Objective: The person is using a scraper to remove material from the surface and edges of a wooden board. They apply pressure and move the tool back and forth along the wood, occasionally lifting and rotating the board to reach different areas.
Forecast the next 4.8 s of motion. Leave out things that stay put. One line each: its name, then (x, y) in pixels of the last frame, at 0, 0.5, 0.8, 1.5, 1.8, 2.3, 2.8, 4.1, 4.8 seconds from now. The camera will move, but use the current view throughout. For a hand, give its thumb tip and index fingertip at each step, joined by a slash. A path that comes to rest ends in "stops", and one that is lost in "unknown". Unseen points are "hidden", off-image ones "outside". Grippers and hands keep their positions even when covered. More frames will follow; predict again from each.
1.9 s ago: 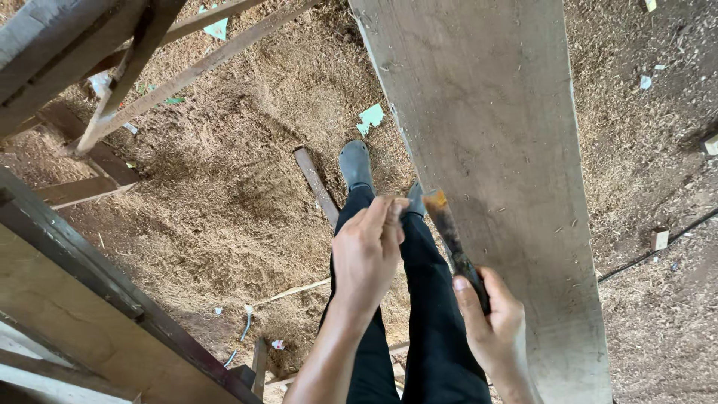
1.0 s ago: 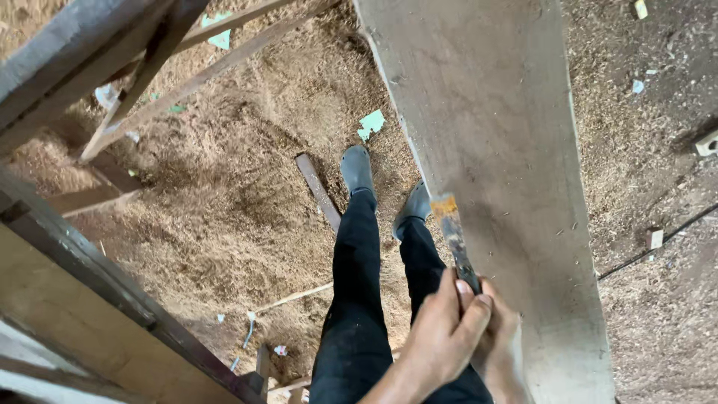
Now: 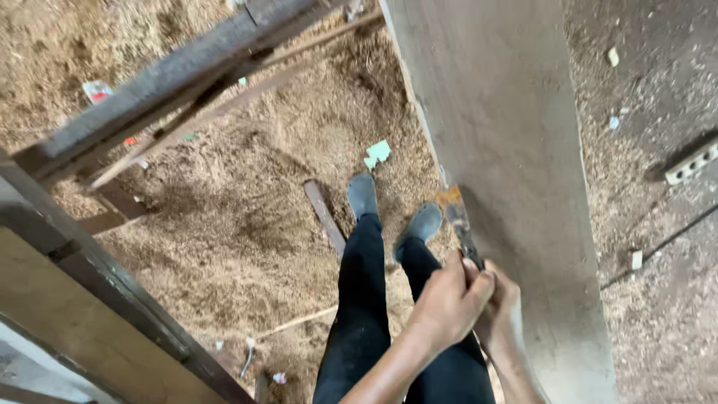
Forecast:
rusty scraper with black handle: (464, 237) (472, 236) (465, 234) (473, 227) (481, 250) (463, 212) (469, 207) (520, 212) (509, 229)
left hand: (493, 276)/(473, 279) (511, 277)/(487, 267) (502, 272)/(480, 271) (508, 268)/(487, 264) (520, 275)/(495, 261) (505, 256)/(484, 252) (506, 248)/(484, 248) (454, 159)/(444, 166) (430, 154)/(442, 164)
right hand: (475, 276)/(470, 284) (479, 273)/(473, 277) (472, 279)/(464, 276) (479, 273)/(476, 273) (487, 269)/(473, 265) (474, 264)/(472, 262) (476, 246)/(473, 246) (520, 244)/(514, 245) (520, 253)/(519, 253)

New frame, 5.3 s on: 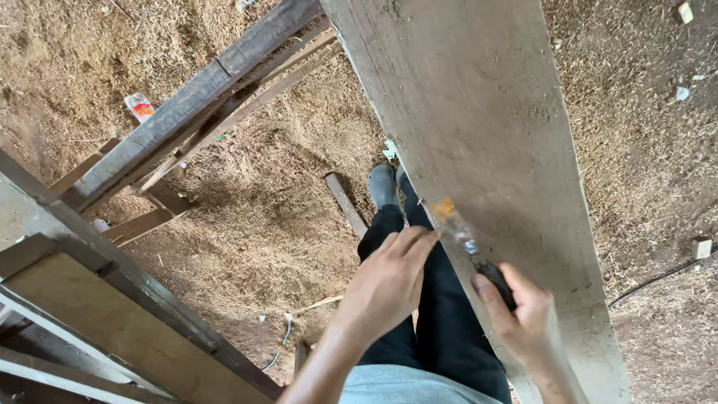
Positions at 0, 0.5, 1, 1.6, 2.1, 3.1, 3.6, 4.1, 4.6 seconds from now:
rusty scraper with black handle: (472, 251) (508, 253) (481, 260) (448, 245) (453, 239) (454, 238) (449, 246) (449, 241) (445, 233)
left hand: (426, 254)/(434, 241) (441, 235)/(423, 226) (392, 253)/(392, 237) (474, 278)/(461, 285) (482, 275)/(467, 288) (487, 274)/(470, 286) (483, 288)/(472, 289) (483, 286)/(468, 289) (475, 280)/(456, 284)
right hand: (477, 277)/(480, 278) (506, 289)/(500, 294) (481, 287)/(486, 292) (463, 285)/(464, 281) (475, 282)/(474, 279) (481, 276)/(478, 284) (456, 278)/(466, 288) (463, 280)/(473, 288) (462, 276)/(462, 278)

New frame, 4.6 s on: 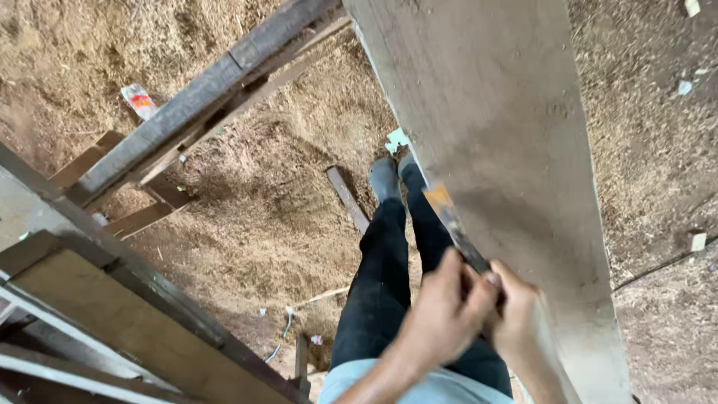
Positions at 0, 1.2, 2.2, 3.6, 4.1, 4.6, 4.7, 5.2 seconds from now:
rusty scraper with black handle: (458, 233) (470, 240) (471, 245) (461, 245) (462, 243) (464, 242) stops
left hand: (490, 280)/(469, 284) (508, 279)/(488, 283) (505, 264)/(495, 277) (481, 258)/(505, 249) (486, 262)/(476, 283) (483, 254)/(510, 241) (485, 253)/(513, 238) (482, 259)/(470, 272)
right hand: (474, 276)/(474, 277) (491, 281)/(495, 274) (496, 288)/(498, 267) (501, 273)/(499, 252) (478, 282)/(482, 273) (508, 268)/(503, 244) (510, 268)/(502, 243) (485, 278)/(490, 258)

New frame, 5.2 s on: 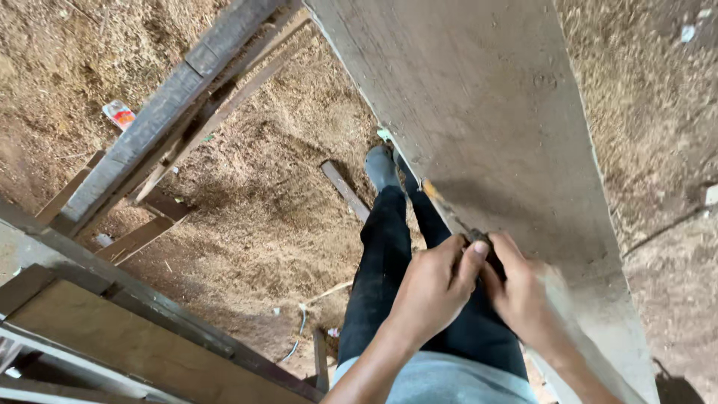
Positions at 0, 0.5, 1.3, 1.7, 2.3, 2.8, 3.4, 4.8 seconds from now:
rusty scraper with black handle: (464, 227) (447, 234) (422, 196) (437, 220) (450, 236) (480, 245) (484, 217) (420, 203)
left hand: (479, 247)/(468, 261) (475, 268)/(457, 284) (443, 240)/(437, 258) (451, 247)/(444, 261) (471, 277)/(460, 285) (499, 273)/(498, 280) (507, 236)/(528, 257) (444, 235)/(449, 249)
right hand: (486, 263)/(489, 243) (464, 268)/(474, 272) (439, 248)/(448, 255) (437, 246)/(445, 253) (466, 279)/(469, 275) (495, 271)/(494, 254) (513, 249)/(521, 242) (435, 244)/(437, 245)

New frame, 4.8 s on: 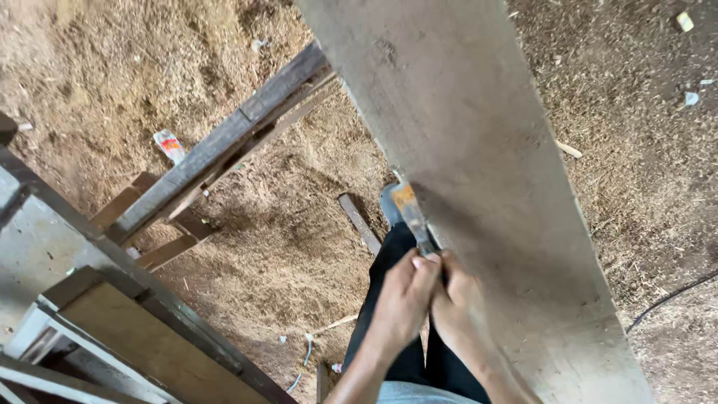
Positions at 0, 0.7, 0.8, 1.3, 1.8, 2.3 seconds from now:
rusty scraper with black handle: (421, 233) (437, 248) (441, 248) (431, 227) (422, 228) (426, 238)
left hand: (439, 261)/(444, 275) (453, 272)/(452, 282) (455, 272)/(454, 279) (440, 245)/(440, 259) (439, 250)/(441, 258) (446, 266)/(457, 267)
right hand: (433, 271)/(435, 273) (454, 287)/(454, 281) (451, 282)/(451, 274) (445, 269)/(442, 263) (439, 265)/(439, 254) (431, 276)/(434, 262)

